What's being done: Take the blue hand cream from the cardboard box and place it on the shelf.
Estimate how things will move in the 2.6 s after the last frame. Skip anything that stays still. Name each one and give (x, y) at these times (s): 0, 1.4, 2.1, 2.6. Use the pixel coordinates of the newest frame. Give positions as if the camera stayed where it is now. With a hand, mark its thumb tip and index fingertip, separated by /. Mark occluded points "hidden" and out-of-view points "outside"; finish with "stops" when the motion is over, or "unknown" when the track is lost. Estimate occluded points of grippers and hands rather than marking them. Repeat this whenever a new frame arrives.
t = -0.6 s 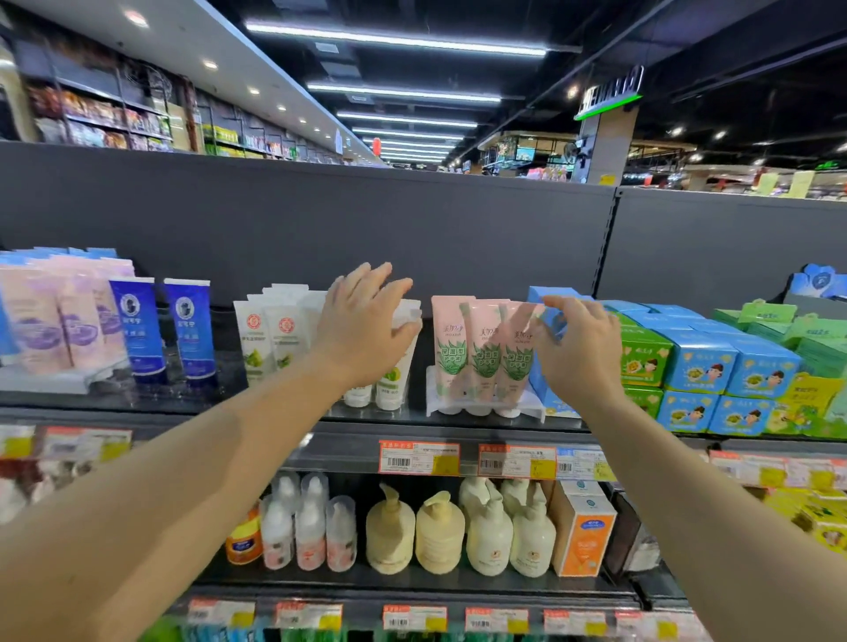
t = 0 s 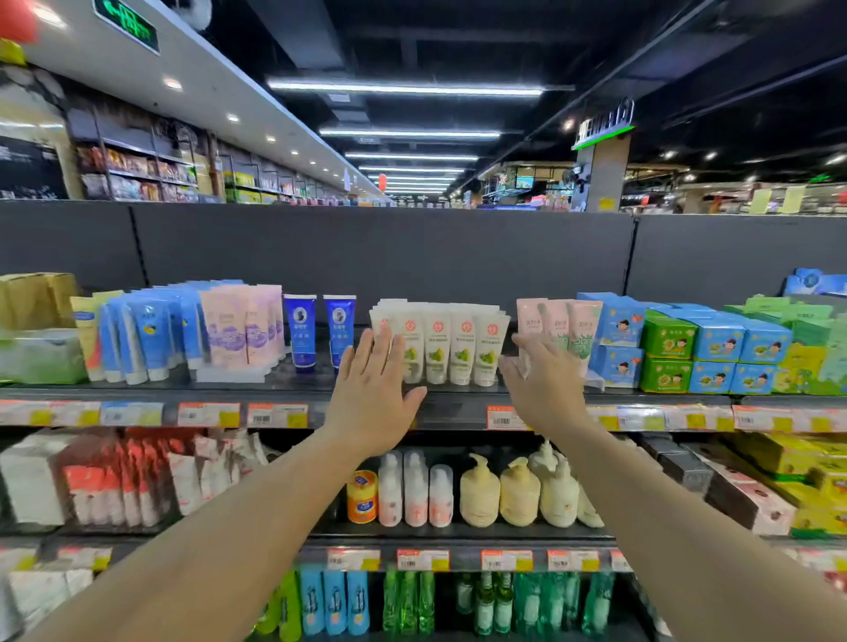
left hand: (421, 379)/(394, 325) (550, 395)/(522, 382) (428, 378)/(403, 376) (414, 381)/(388, 378)
right hand: (504, 355)/(513, 334) (588, 387)/(588, 390) (487, 390)/(490, 371) (472, 391)/(481, 371)

